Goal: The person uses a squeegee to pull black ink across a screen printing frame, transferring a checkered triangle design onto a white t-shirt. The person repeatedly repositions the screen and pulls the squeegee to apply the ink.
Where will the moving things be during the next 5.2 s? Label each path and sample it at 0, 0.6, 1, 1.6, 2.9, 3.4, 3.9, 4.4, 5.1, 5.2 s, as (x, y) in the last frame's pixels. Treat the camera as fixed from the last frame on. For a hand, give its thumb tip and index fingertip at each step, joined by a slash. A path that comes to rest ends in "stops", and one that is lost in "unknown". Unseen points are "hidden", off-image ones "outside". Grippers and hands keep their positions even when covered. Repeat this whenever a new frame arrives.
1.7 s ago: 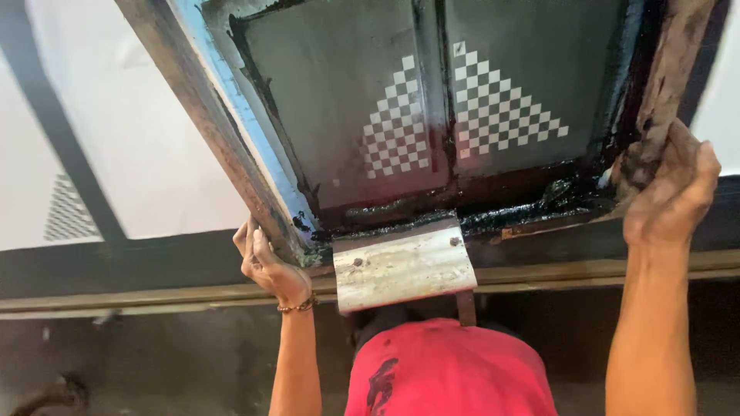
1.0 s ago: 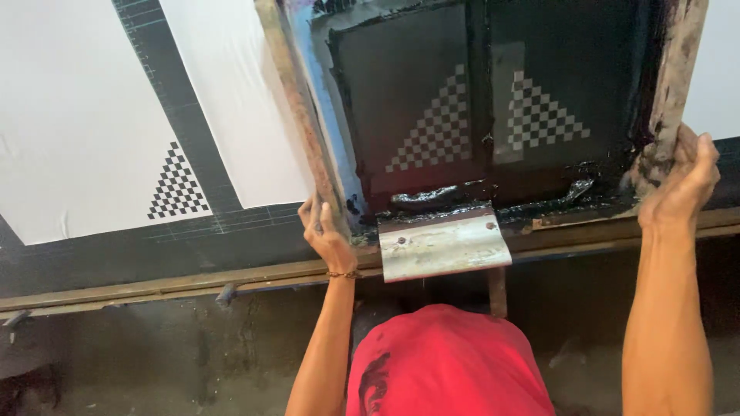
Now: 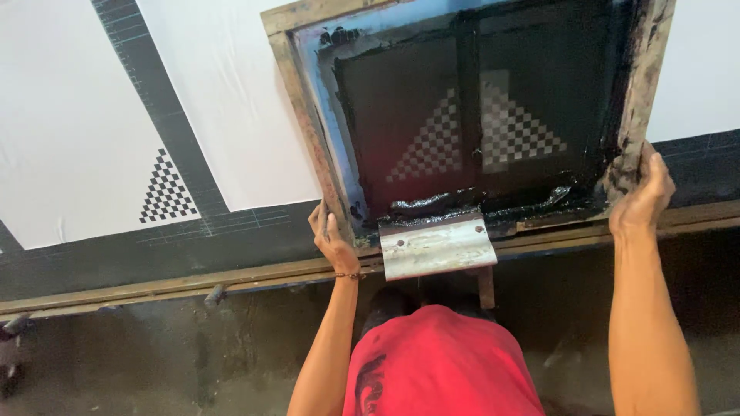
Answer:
left hand: (328, 217)/(322, 200) (332, 216)/(321, 199) (331, 217)/(319, 201) (328, 216)/(318, 203) (328, 217)/(317, 205) (328, 218)/(317, 205) (330, 196)/(309, 182) (316, 166)/(298, 150) (322, 168)/(299, 152) (322, 168)/(299, 152)
right hand: (656, 156)/(638, 140) (650, 154)/(637, 140) (641, 161)/(641, 143) (641, 164)/(643, 148) (643, 167)/(643, 151) (644, 169)/(644, 151) (636, 142)/(644, 124) (653, 105)/(670, 77) (648, 107)/(659, 79) (646, 108)/(659, 82)

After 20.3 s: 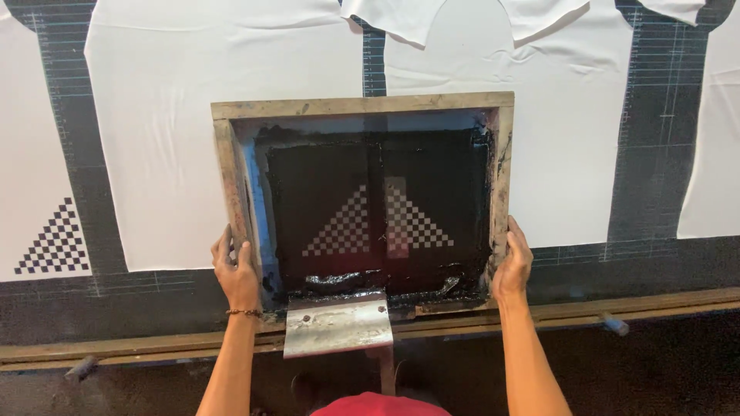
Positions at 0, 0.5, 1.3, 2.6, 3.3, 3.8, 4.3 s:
left hand: (246, 244)/(228, 227) (246, 247)/(228, 229) (248, 249)/(231, 233) (247, 248)/(233, 234) (246, 249)/(234, 234) (245, 251)/(234, 235) (314, 366)/(311, 331)
right hand: (511, 230)/(513, 212) (511, 235)/(513, 218) (510, 230)/(512, 216) (515, 232)/(513, 218) (512, 231)/(514, 217) (514, 232)/(512, 219) (386, 349)/(378, 318)

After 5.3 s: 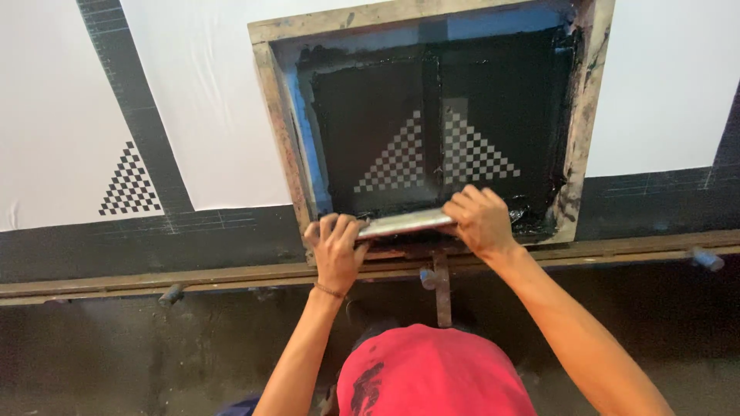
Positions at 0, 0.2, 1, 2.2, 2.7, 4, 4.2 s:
metal-handled squeegee: (401, 225) (410, 233) (505, 216) (385, 222) (380, 125) (380, 177) (386, 227)
left hand: (368, 243)/(363, 228) (374, 252)/(372, 235) (468, 229)/(463, 216) (354, 234)/(349, 223) (333, 144)/(328, 123) (331, 185)/(338, 192) (338, 240)/(348, 232)
right hand: (442, 215)/(454, 217) (447, 235)/(461, 224) (535, 220)/(553, 208) (413, 226)/(437, 221) (409, 134)/(437, 119) (427, 168)/(431, 176) (427, 220)/(433, 223)

